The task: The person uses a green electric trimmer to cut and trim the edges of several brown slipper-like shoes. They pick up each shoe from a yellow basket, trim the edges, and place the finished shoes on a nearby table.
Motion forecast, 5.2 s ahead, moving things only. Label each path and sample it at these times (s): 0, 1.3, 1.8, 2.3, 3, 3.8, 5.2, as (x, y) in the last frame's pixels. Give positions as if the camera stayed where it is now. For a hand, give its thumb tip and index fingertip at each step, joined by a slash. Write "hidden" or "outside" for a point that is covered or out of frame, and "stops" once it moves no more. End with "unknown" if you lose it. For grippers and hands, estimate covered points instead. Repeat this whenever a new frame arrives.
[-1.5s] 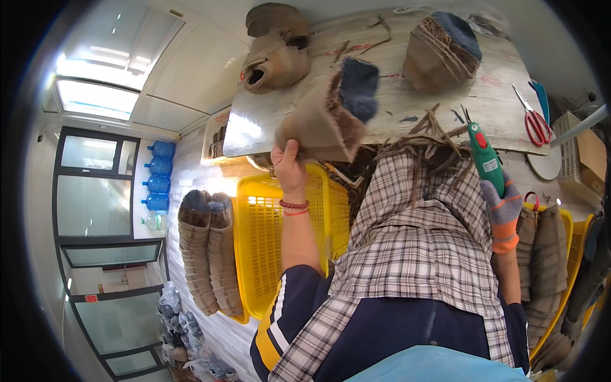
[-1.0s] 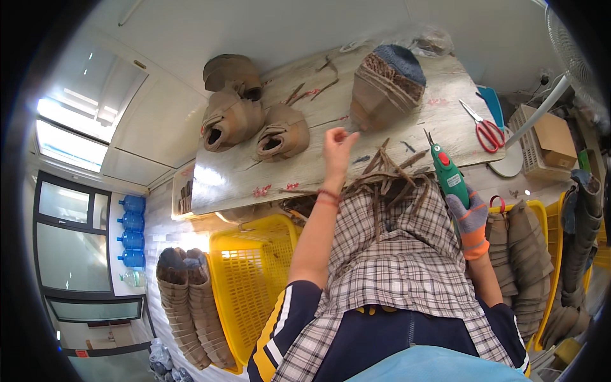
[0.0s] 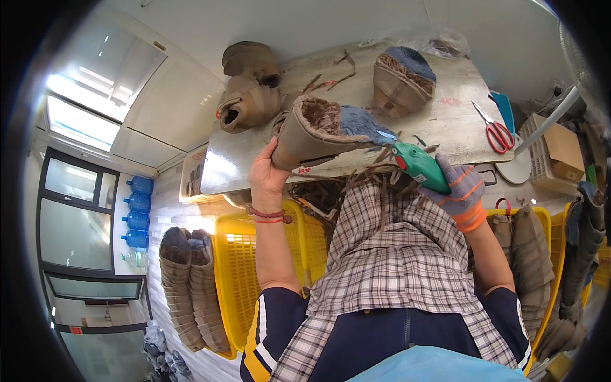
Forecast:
green electric trimmer: (419, 166) (414, 170) (423, 152) (446, 141) (463, 166) (470, 169) (462, 170)
brown fur-lined shoe upper: (320, 132) (355, 122) (353, 108) (391, 135) (296, 116) (291, 100) (297, 99)
left hand: (272, 139)/(283, 129) (333, 154)/(330, 128) (365, 173)/(368, 160) (373, 197)/(383, 186) (293, 140)/(285, 130) (351, 117)/(337, 106) (284, 96)/(276, 94)
right hand: (425, 188)/(442, 155) (413, 197)/(428, 164) (422, 178)/(432, 156) (445, 163)/(447, 152) (464, 185)/(465, 181) (471, 188)/(471, 188) (462, 193)/(464, 184)

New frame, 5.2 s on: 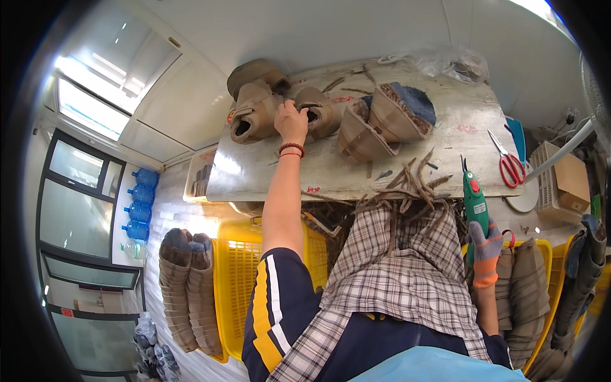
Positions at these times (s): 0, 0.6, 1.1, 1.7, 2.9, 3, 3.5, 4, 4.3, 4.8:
green electric trimmer: (475, 202) (473, 201) (473, 203) (472, 204) (453, 135) (453, 135) (463, 157) (448, 181) (438, 190) (428, 201)
brown fur-lined shoe upper: (316, 113) (314, 116) (316, 114) (328, 115) stops
brown fur-lined shoe upper: (363, 134) (363, 134) (363, 134) (363, 134) (363, 134) (363, 134) (382, 130) (334, 137) (333, 148) (340, 156)
left hand: (303, 108)/(294, 105) (286, 109)/(286, 108) (296, 108)/(296, 107) (284, 128)/(284, 132) (297, 131)/(294, 136) (326, 149)/(323, 152) (379, 136)/(376, 133) (283, 131)/(298, 122) (286, 141)/(303, 133) (299, 148)/(319, 139)
right hand: (472, 225)/(475, 216) (471, 224)/(474, 218) (472, 225)/(473, 221) (471, 224)/(472, 221) (452, 158)/(466, 141) (452, 156)/(466, 140) (461, 166)/(466, 172) (449, 208)/(466, 180) (441, 216)/(457, 185) (434, 227)/(448, 193)

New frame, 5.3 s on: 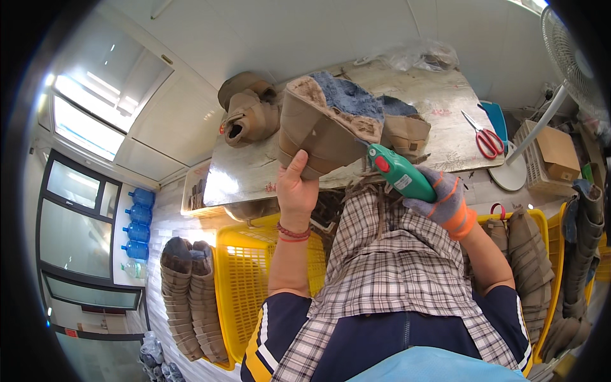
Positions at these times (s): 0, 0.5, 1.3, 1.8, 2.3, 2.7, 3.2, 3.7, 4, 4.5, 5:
green electric trimmer: (401, 174) (408, 160) (440, 142) (451, 169) (439, 180) (414, 204) (404, 213) (401, 215) (401, 215) (401, 214) (413, 214)
brown fur-lined shoe upper: (327, 126) (345, 123) (380, 131) (310, 152) (302, 162) (305, 194) (312, 167) (260, 135) (315, 113) (308, 101) (301, 100)
left hand: (300, 154)/(297, 130) (351, 165)/(347, 142) (364, 192)/(381, 175) (268, 197)/(272, 190) (245, 190)/(262, 192) (277, 197)/(284, 184) (310, 204)/(314, 199) (270, 172)/(261, 170) (313, 131)/(308, 127) (320, 110)/(300, 83) (308, 86)/(295, 76)
right hand: (405, 205)/(412, 168) (409, 193)/(417, 161) (439, 167)/(440, 157) (450, 195)/(453, 184) (440, 204)/(445, 189) (416, 223)/(425, 203) (408, 231)/(417, 210) (405, 233)/(412, 212) (404, 234)/(411, 212) (404, 234)/(413, 214) (413, 234)/(424, 212)

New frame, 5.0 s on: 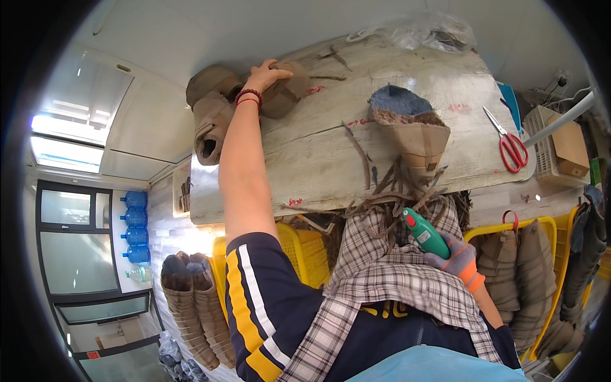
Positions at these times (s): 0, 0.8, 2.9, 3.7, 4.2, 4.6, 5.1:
green electric trimmer: (426, 235) (481, 209) (470, 219) (451, 205) (447, 213) (444, 215) (444, 210)
brown fur-lined shoe upper: (284, 90) (269, 85) stops
brown fur-lined shoe upper: (412, 128) (412, 128) (324, 166) (324, 155) (343, 164) (348, 168) (373, 163)
left hand: (290, 73)/(273, 60) (400, 164)/(412, 171) (313, 187)/(306, 183) (260, 150)/(266, 143) (281, 153)/(291, 148) (290, 155)/(302, 148) (315, 179)/(316, 146)
right hand: (426, 260)/(438, 232) (474, 237)/(483, 221) (465, 243)/(473, 227) (453, 231)/(475, 201) (449, 236)/(469, 206) (444, 240)/(465, 208) (439, 246)/(455, 206)

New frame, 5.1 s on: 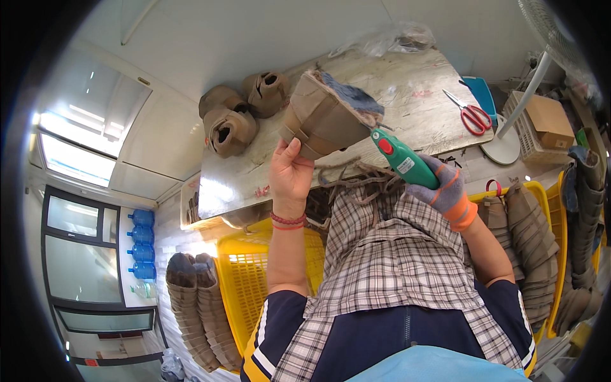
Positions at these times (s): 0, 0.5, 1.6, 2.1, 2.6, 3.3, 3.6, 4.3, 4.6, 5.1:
green electric trimmer: (404, 159) (410, 143) (451, 123) (439, 151) (435, 159) (433, 159) (432, 155) (411, 123) (410, 107) (404, 103)
brown fur-lined shoe upper: (327, 115) (344, 106) (341, 134) (324, 147) (317, 146) (275, 111) (250, 81) (256, 72) (258, 71) (259, 79)
left hand: (293, 140)/(294, 119) (335, 159)/(333, 134) (297, 177)/(297, 155) (270, 183)/(277, 171) (301, 191)/(305, 177) (276, 145)/(280, 131) (262, 92)/(264, 83) (281, 84)/(264, 65) (286, 71)/(263, 59) (285, 91)/(275, 81)
right hand: (406, 192)/(414, 157) (413, 173)/(417, 149) (449, 149)/(450, 141) (442, 177)/(444, 168) (438, 182)/(441, 172) (437, 182)/(440, 174) (436, 179)/(439, 169) (415, 142)/(425, 138) (413, 124)/(427, 110) (415, 127)/(426, 105)

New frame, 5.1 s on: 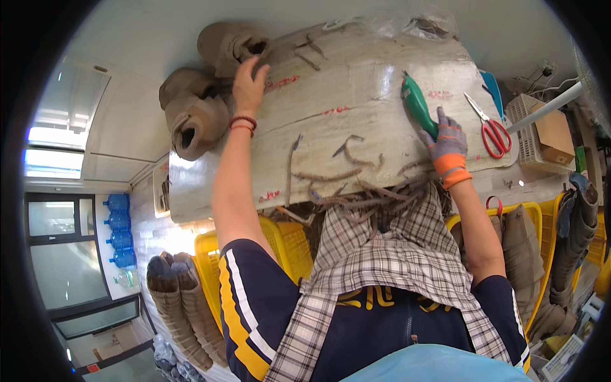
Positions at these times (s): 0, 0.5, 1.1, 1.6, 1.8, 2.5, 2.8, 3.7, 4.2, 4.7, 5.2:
green electric trimmer: (418, 105) (419, 120) (419, 120) (419, 120) (419, 120) (419, 120) (419, 120) (419, 120) (413, 96) (424, 124) (412, 229)
nested stack of brown shoe uppers: (520, 253) (520, 253) (520, 253) (520, 262) (517, 254) (517, 267) (516, 262) (355, 40) (334, 47) stops
brown fur-lined shoe upper: hidden hidden hidden hidden hidden hidden hidden (278, 146) (281, 151) (229, 210) (281, 200)
bunch of brown trimmed strips: (358, 189) (417, 184) (355, 193) hidden hidden hidden hidden hidden hidden hidden hidden
left hand: (265, 75)/(251, 62) (397, 211)/(409, 175) (339, 203)/(340, 202) (319, 201)/(314, 193) (431, 205)/(435, 205) (505, 217)/(502, 214) (497, 231)/(503, 222) (272, 160)/(268, 143) (276, 157)/(274, 145) (199, 225)/(205, 206) (237, 210)/(244, 198)
right hand: (424, 132)/(441, 109) (429, 198)/(441, 178) (477, 252)/(484, 244) (515, 319)/(513, 322) (525, 319)/(517, 317) (503, 311)/(503, 307) (496, 321)/(497, 315) (435, 40)/(431, 25) (421, 113)/(440, 91) (429, 133)/(443, 133) (420, 233)/(440, 201)

